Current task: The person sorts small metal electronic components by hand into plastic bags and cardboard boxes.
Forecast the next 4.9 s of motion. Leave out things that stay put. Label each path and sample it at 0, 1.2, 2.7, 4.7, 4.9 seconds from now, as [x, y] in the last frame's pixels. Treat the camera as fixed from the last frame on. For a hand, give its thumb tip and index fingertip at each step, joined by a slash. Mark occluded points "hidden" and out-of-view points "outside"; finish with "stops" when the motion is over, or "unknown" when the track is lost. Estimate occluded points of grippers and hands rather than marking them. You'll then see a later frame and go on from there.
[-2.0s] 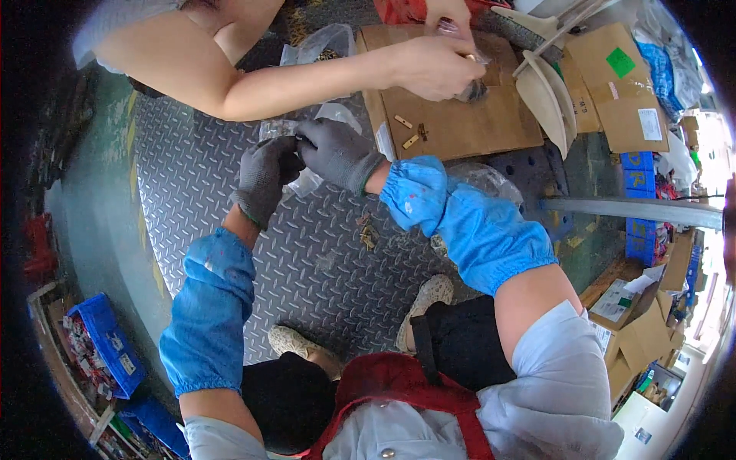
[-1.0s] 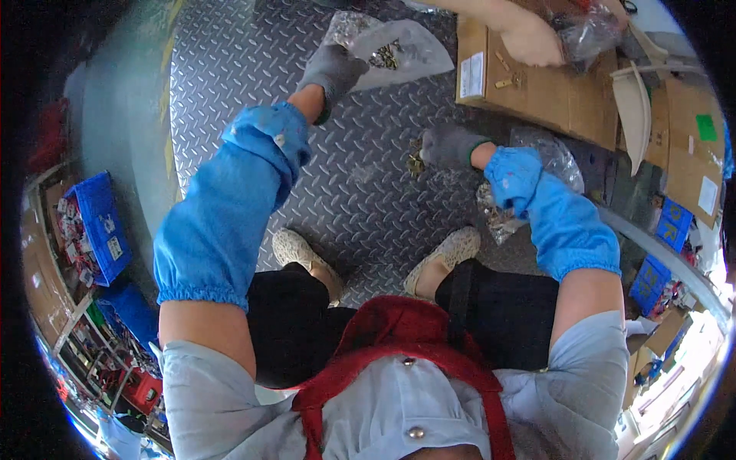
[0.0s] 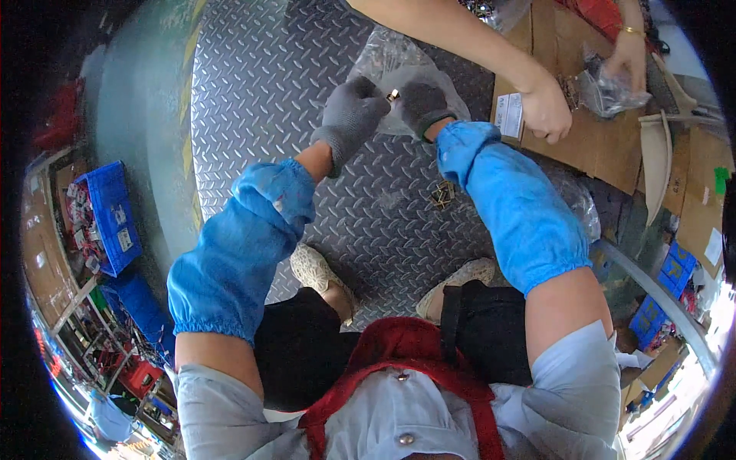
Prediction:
clear plastic bag of small metal parts: [398, 83] [401, 90] [415, 100] [404, 97] [403, 93]
left hand: [381, 105]/[377, 103] [385, 109]/[376, 107] [387, 103]/[380, 96] [395, 110]/[387, 94] [418, 115]/[420, 99]
right hand: [399, 101]/[403, 99] [416, 108]/[418, 94] [425, 136]/[422, 132] [422, 88]/[414, 74] [419, 89]/[416, 76]

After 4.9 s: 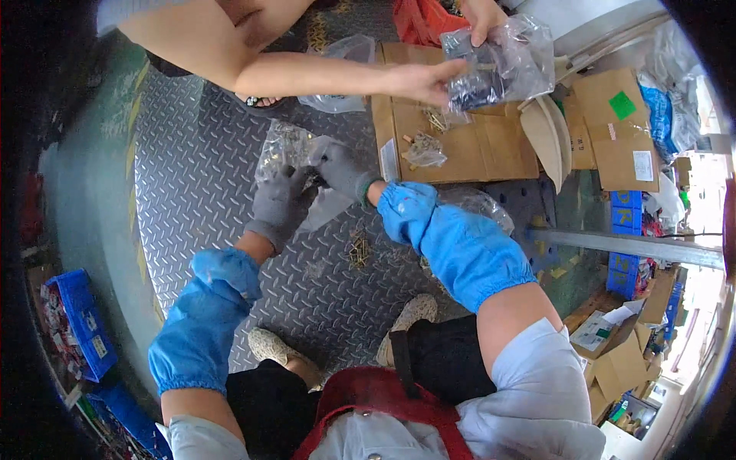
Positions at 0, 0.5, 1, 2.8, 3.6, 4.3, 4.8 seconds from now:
clear plastic bag of small metal parts: [304, 172] [318, 175] [317, 174] [288, 181] [302, 186] stops
left hand: [315, 187]/[315, 174] [318, 180]/[314, 173] [317, 179]/[313, 162] [279, 192]/[276, 190] [262, 183]/[253, 190] [253, 189]/[249, 190] [258, 197]/[252, 181]
right hand: [319, 164]/[315, 154] [325, 169]/[318, 156] [336, 168]/[327, 161] [300, 199]/[296, 190] [326, 191]/[319, 174] [319, 177]/[320, 159] [314, 188]/[312, 172]

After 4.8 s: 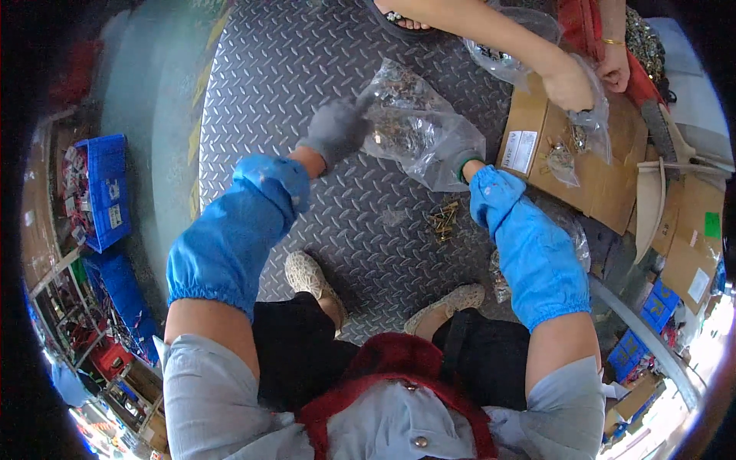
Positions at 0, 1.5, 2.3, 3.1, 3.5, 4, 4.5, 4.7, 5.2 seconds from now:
clear plastic bag of small metal parts: [412, 127] [421, 118] [419, 120] [411, 118] [411, 117] [408, 124] [408, 128] [409, 126] [397, 119]
left hand: [364, 119]/[363, 100] [411, 112]/[402, 111] [401, 123]/[396, 121] [391, 133]/[395, 129] [391, 132]/[394, 127] [388, 137]/[393, 131] [383, 141]/[396, 132] [389, 141]/[399, 131] [384, 141]/[392, 132]
right hand: [426, 136]/[428, 118] [446, 109]/[434, 106] [452, 118]/[444, 120] [429, 132]/[436, 122] [425, 137]/[423, 122] [436, 144]/[438, 141] [429, 211]/[440, 201] [425, 146]/[430, 140] [414, 139]/[420, 134]

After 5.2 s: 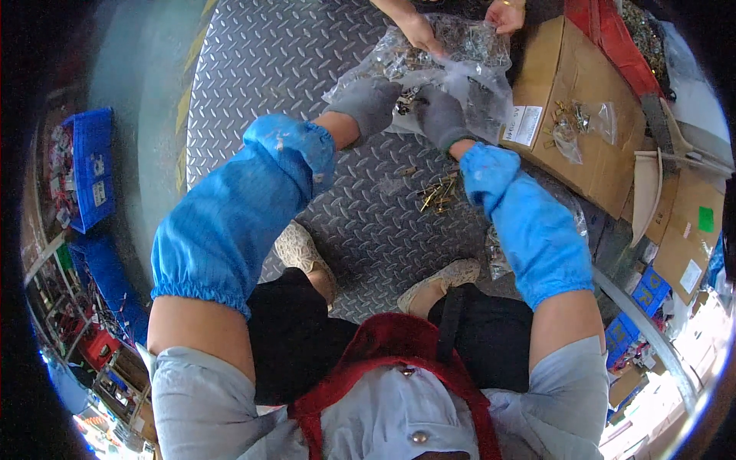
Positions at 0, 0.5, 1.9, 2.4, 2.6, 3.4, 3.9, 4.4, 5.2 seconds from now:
clear plastic bag of small metal parts: [397, 85] [407, 84] [404, 72] [395, 80] [403, 83] [399, 84] [395, 82] [397, 78] [398, 92]
shiny flat metal clip: [416, 101] [412, 190] stops
flat brass clip: hidden hidden hidden hidden [415, 139] [415, 199] stops
left hand: [384, 105]/[391, 98] [381, 100]/[389, 92] [365, 90]/[373, 68] [357, 100]/[371, 77] [359, 102]/[373, 80] [365, 112]/[380, 97] [363, 106]/[371, 88] [367, 104]/[372, 93] [419, 113]/[414, 101]
right hand: [413, 106]/[418, 102] [420, 138]/[424, 140] [378, 92]/[385, 89] [418, 109]/[418, 102] [427, 141]/[431, 146] [405, 88]/[401, 81] [409, 86]/[405, 75] [389, 99]/[388, 79] [420, 100]/[416, 97]

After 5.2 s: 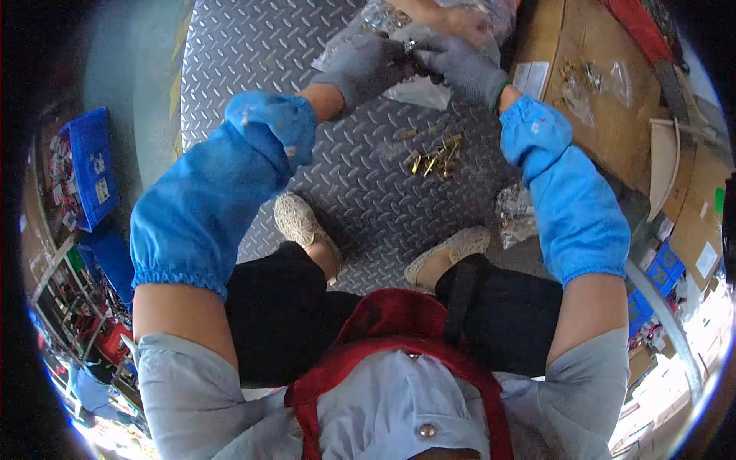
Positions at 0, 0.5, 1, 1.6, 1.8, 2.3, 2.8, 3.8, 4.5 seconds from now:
clear plastic bag of small metal parts: [391, 53] [391, 53] [391, 57] [387, 54] [385, 49] [388, 60] [384, 59] [404, 56] [413, 68]
left hand: [413, 73]/[407, 61] [406, 96]/[407, 88] [386, 70]/[376, 68] [344, 68]/[353, 56] [345, 66]/[356, 56] [350, 71]/[363, 50] [361, 54]/[363, 41] [391, 65]/[392, 55] [409, 88]/[407, 60]
right hand: [414, 60]/[410, 58] [438, 140]/[438, 131] [423, 69]/[425, 60] [373, 72]/[376, 62] [365, 66]/[369, 57] [387, 63]/[384, 56] [367, 94]/[375, 62] [416, 79]/[411, 75] [434, 150]/[438, 145]

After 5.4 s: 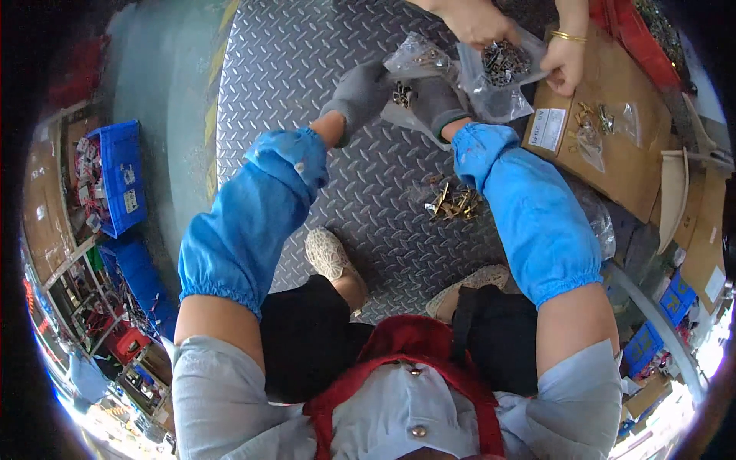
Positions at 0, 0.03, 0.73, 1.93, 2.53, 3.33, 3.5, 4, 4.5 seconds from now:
clear plastic bag of small metal parts: [414, 85] [414, 84] [416, 93] [420, 95] [411, 100] [423, 98] [420, 97] [398, 107] [414, 90]
left hand: [389, 82]/[387, 78] [388, 84]/[385, 79] [391, 96]/[383, 88] [410, 113]/[414, 103] [422, 105]/[418, 101] [423, 108]/[420, 103] [436, 105]/[429, 97] [401, 116]/[408, 115] [406, 92]/[409, 85]
right hand: [410, 94]/[412, 86] [409, 94]/[410, 86] [422, 110]/[423, 100] [421, 103]/[412, 93] [434, 103]/[424, 92] [430, 112]/[426, 113] [435, 107]/[428, 104] [425, 130]/[429, 129] [446, 80]/[441, 55]

